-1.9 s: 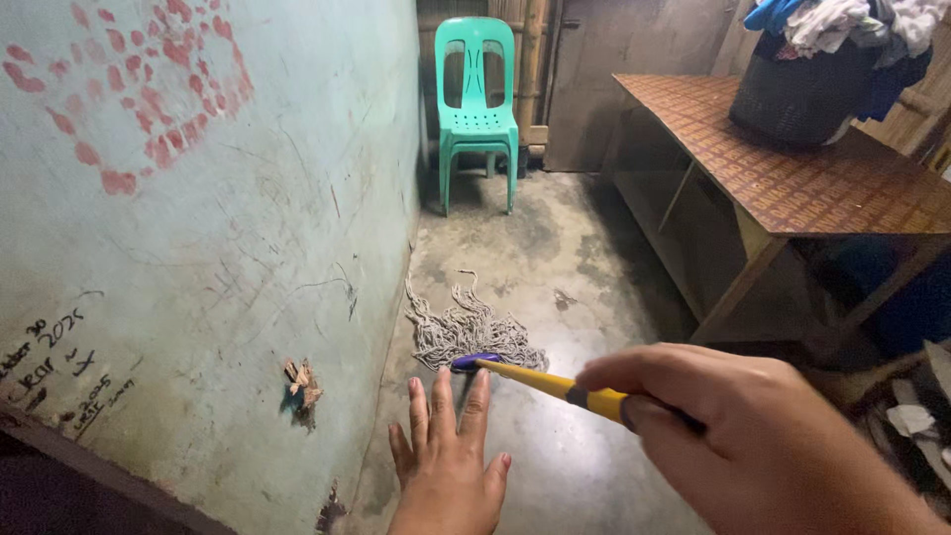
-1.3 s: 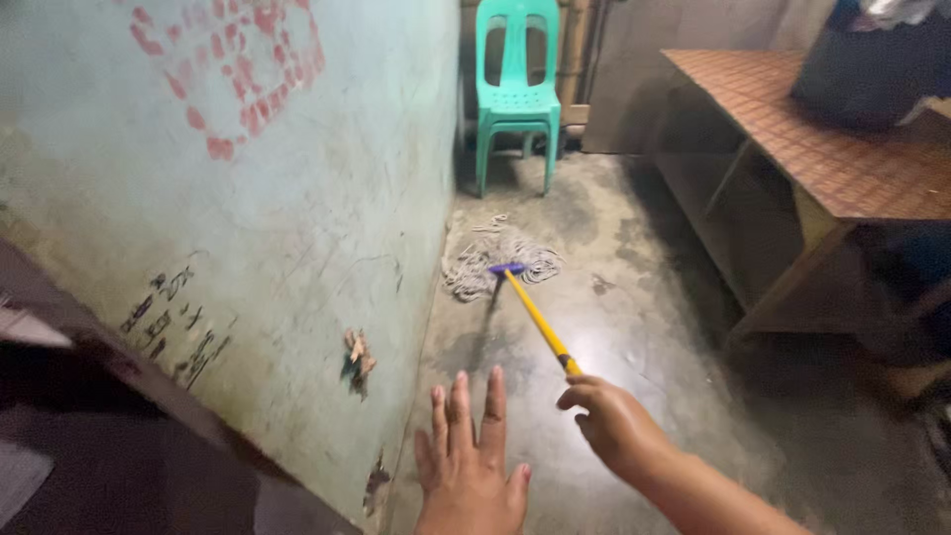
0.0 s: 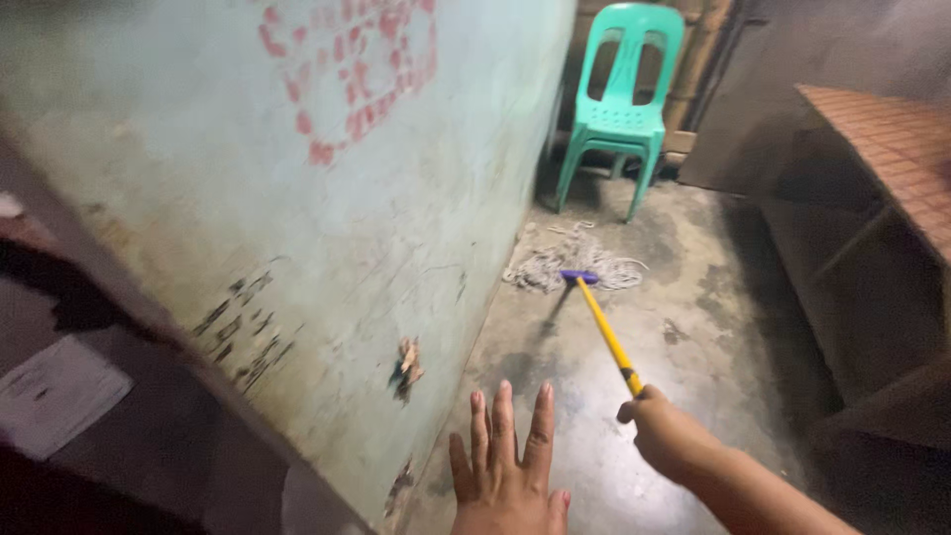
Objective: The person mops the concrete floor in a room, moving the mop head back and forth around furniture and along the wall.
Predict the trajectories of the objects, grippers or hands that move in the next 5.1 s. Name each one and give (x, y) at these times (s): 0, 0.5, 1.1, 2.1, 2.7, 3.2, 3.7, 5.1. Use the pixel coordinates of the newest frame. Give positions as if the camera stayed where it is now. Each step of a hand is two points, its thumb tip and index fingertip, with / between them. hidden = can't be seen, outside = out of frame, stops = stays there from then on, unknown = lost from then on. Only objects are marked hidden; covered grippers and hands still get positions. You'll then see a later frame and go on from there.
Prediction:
string mop with yellow and purple handle: (597, 314) (605, 375) (597, 320) (616, 454) (640, 462) outside outside (584, 432)
left hand: (565, 496)/(540, 385) (571, 510)/(545, 394) (526, 504)/(499, 391) outside/(579, 476) outside outside outside outside
right hand: (635, 434)/(624, 415) (699, 435)/(672, 404) (624, 404)/(611, 364) outside outside outside outside outside

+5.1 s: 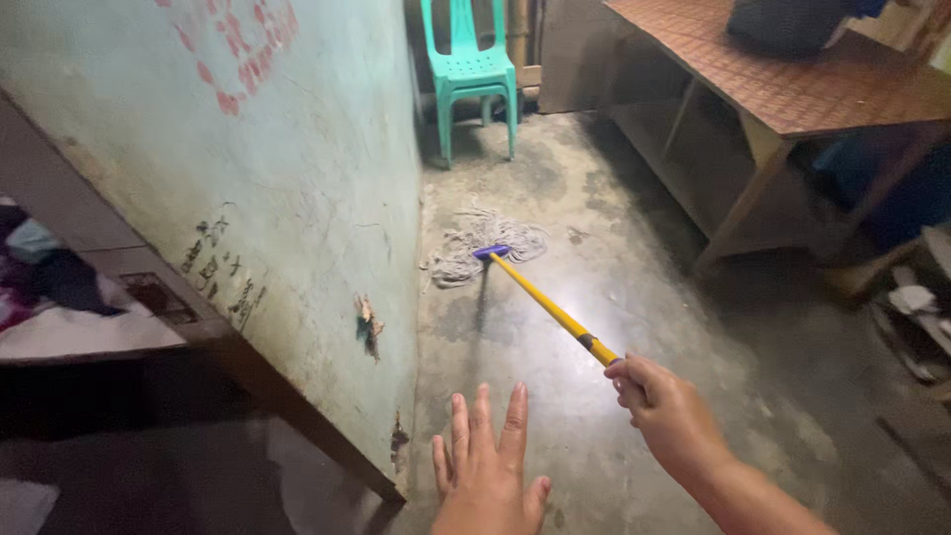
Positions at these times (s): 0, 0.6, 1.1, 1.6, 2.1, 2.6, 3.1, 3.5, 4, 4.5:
string mop with yellow and purple handle: (529, 288) (571, 304) (523, 244) (600, 242) (647, 241) (578, 231) (595, 261) (517, 262) (521, 292) (520, 252)
left hand: (543, 488)/(516, 384) (577, 455)/(560, 357) (541, 347)/(508, 264) (613, 323)/(578, 249) (640, 285)/(615, 225) (412, 129)/(344, 55) (356, 118)/(277, 44) (469, 266)/(444, 212) (556, 402)/(536, 306) (560, 360)/(540, 277)
right hand: (611, 380)/(609, 376) (779, 278)/(756, 263) (589, 301)/(584, 292) (717, 286)/(700, 277) (769, 272)/(753, 275) (645, 291)/(633, 280) (710, 278)/(699, 284) (587, 328)/(580, 305) (652, 418)/(628, 389) (616, 318)/(609, 301)

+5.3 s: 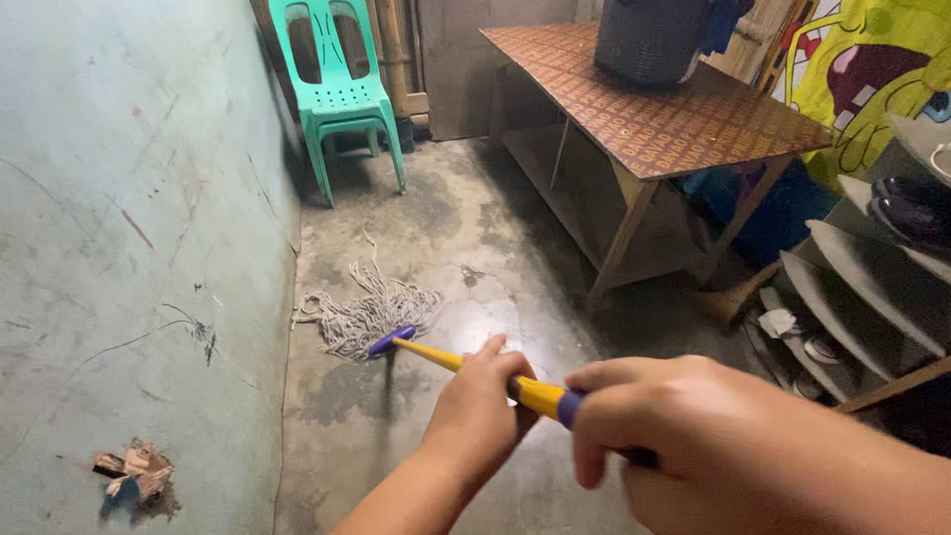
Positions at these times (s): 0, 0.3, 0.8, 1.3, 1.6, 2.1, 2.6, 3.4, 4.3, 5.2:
string mop with yellow and purple handle: (443, 360) (458, 321) (402, 245) (433, 242) (431, 230) (462, 220) (591, 179) (434, 180) (478, 159) (413, 134)
left hand: (537, 402)/(528, 377) (531, 373)/(528, 362) (469, 324)/(454, 276) (537, 298)/(535, 275) (526, 286)/(523, 269) (505, 284)/(514, 265) (659, 237)/(661, 216) (480, 235)/(480, 224) (557, 191)/(552, 178) (435, 177)/(415, 135)
right hand: (659, 482)/(611, 486) (600, 418)/(553, 422) (477, 319)/(452, 324) (598, 312)/(565, 301) (566, 304)/(536, 286) (535, 282)/(511, 264) (703, 218)/(690, 203) (511, 209)/(500, 192) (613, 173)/(611, 152) (460, 177)/(452, 170)

